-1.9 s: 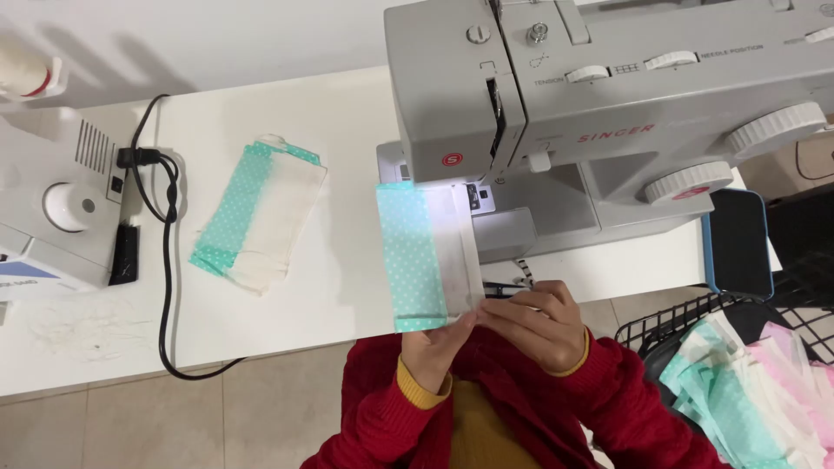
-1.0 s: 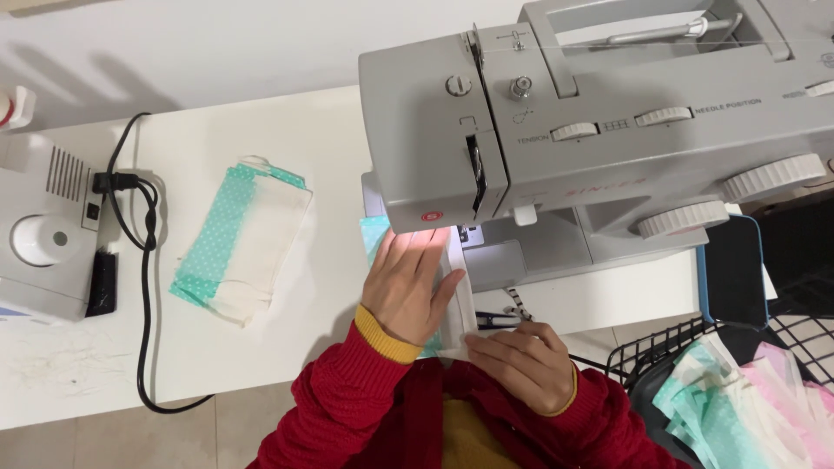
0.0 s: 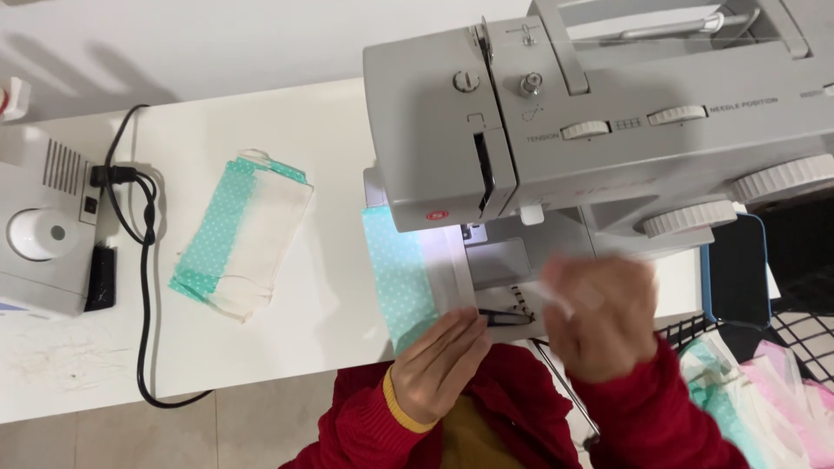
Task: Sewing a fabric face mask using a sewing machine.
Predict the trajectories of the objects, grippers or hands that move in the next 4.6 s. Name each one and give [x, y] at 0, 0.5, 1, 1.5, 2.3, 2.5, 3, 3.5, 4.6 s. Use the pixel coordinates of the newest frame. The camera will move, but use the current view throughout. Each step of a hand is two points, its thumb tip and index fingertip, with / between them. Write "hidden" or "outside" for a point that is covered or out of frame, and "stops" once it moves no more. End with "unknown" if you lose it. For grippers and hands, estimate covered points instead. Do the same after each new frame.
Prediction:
teal polka-dot and white fabric mask: [417, 276] [418, 277] [419, 286] [423, 288] [439, 299] [440, 296] [436, 283] [421, 254] [393, 238]
left hand: [478, 346]/[482, 332] [481, 348]/[475, 349] [480, 359]/[476, 359] [478, 370]/[480, 359] [443, 273]/[439, 232] [445, 270]/[441, 232] [441, 272]/[437, 238] [439, 281]/[435, 239] [430, 275]/[430, 235]
right hand: [543, 288]/[545, 278] [532, 243]/[514, 228] [526, 245]/[512, 230] [496, 355]/[480, 350] [481, 352]/[485, 348] [481, 349]/[484, 345] [478, 340]/[480, 335] [475, 327]/[472, 319] [465, 290]/[459, 277]

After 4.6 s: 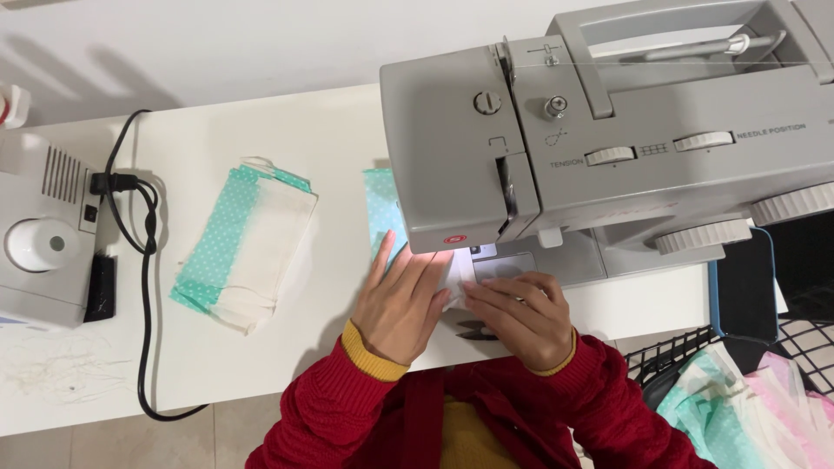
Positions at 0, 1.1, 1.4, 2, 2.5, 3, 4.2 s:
teal polka-dot and white fabric mask: [407, 254] [392, 226] [387, 220] [380, 206] [376, 203] [377, 191] [379, 191]
left hand: [444, 291]/[445, 251] [448, 310]/[444, 264] [446, 303]/[441, 254] [444, 285]/[439, 251] [446, 268]/[432, 260] [446, 256]/[430, 259] [437, 274]/[411, 260]
right hand: [479, 308]/[474, 295] [475, 290]/[472, 262] [472, 282]/[470, 256] [472, 267]/[479, 253] [554, 260]/[550, 242] [553, 255]/[541, 238] [565, 245]/[565, 217]

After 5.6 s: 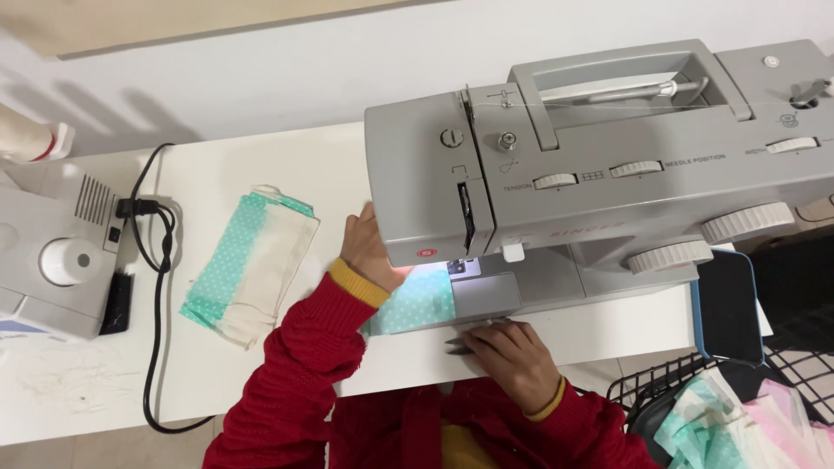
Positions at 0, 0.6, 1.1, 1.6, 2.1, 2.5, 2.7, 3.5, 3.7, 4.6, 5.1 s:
teal polka-dot and white fabric mask: [414, 294] [422, 289] [419, 287] [421, 286] [400, 296] [339, 375] [312, 411] [333, 432] [393, 403] [443, 374] [448, 377]
black thread snips: [467, 345] hidden hidden hidden [818, 283] [419, 382] [369, 385] [398, 393] [478, 364] [408, 380] [383, 369]
left hand: [417, 257]/[419, 230] [425, 246]/[423, 219] [426, 240]/[421, 213] [426, 239]/[422, 211] [392, 243]/[391, 235] [337, 338]/[325, 337] [320, 374]/[309, 374] [349, 414]/[335, 408] [354, 387]/[350, 376] [367, 363]/[363, 357] [369, 376]/[367, 371]
right hand: [471, 358]/[467, 333] [673, 313]/[668, 304] unknown

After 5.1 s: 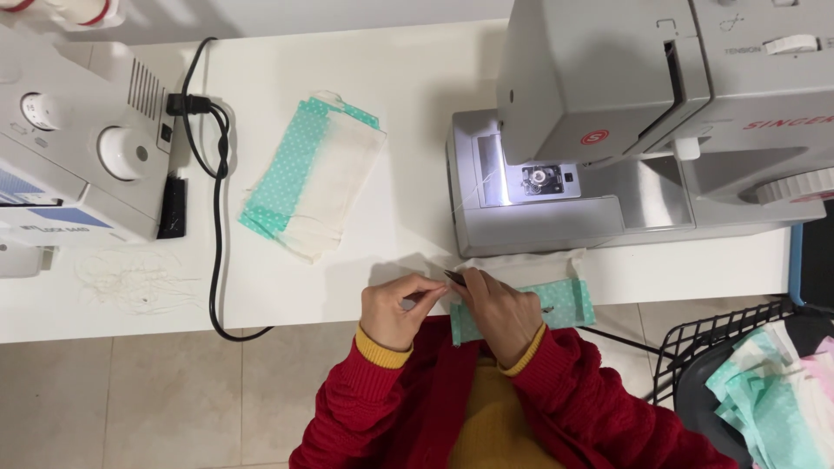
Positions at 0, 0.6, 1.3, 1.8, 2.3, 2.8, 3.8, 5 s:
teal polka-dot and white fabric mask: [313, 176] [313, 176] [311, 177] [314, 175] [373, 237] [432, 319] [482, 324] [526, 251]
black thread snips: [457, 280] hidden hidden [579, 308] [501, 275] stops
left hand: [441, 287]/[439, 282] [149, 289]/[141, 286] [305, 231]/[306, 219] [277, 191]/[274, 187] [333, 251]/[336, 242] [416, 289]/[406, 246] [508, 314]/[514, 291] [538, 213]/[536, 196]
right hand: [457, 285]/[474, 285] [506, 337]/[504, 291] unknown

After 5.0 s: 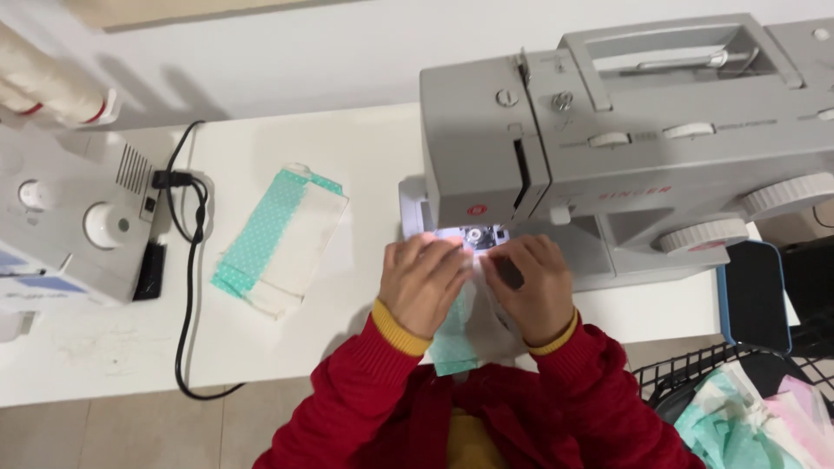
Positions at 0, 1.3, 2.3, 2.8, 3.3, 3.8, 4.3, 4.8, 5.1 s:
teal polka-dot and white fabric mask: [467, 306] [461, 261] [456, 259] [450, 275] [448, 302] stops
left hand: [467, 273]/[464, 259] [478, 286]/[483, 234] [470, 273]/[472, 228] [451, 374]/[453, 354] [486, 359]/[485, 341] [488, 361]/[490, 346] [489, 361]/[485, 339] [477, 365]/[474, 351] [479, 357]/[475, 342]
right hand: [488, 259]/[495, 257] [499, 244]/[497, 235] [529, 192]/[527, 176] [492, 351]/[494, 330] [501, 368]/[504, 359] [513, 357]/[506, 358] [503, 359]/[516, 363] [503, 369]/[504, 362] [497, 373]/[499, 359]

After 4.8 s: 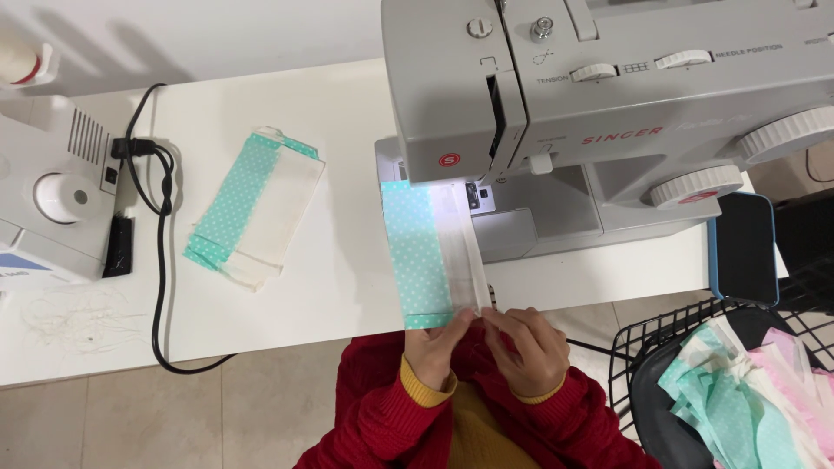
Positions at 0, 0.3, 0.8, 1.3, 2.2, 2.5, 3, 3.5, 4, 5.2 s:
teal polka-dot and white fabric mask: [434, 255] [430, 249] [438, 245] [450, 239] [451, 239] [440, 222] [438, 224] [441, 221] [440, 229] [441, 234]
left hand: [465, 315]/[462, 301] [467, 306]/[463, 291] [394, 279]/[389, 260] [442, 231]/[445, 194] [458, 220]/[458, 184] [483, 295]/[495, 268] [488, 288]/[490, 280] [489, 288]/[491, 285] [490, 296]/[490, 294] [473, 300]/[476, 292]
right hand: [490, 316]/[492, 307] [484, 318]/[486, 302] [496, 311]/[489, 299] [499, 305]/[494, 292] [499, 303]/[494, 286] [498, 301]/[501, 287] [570, 174]/[542, 149] [561, 170]/[538, 162] [569, 168]/[535, 157] [489, 303]/[497, 296]

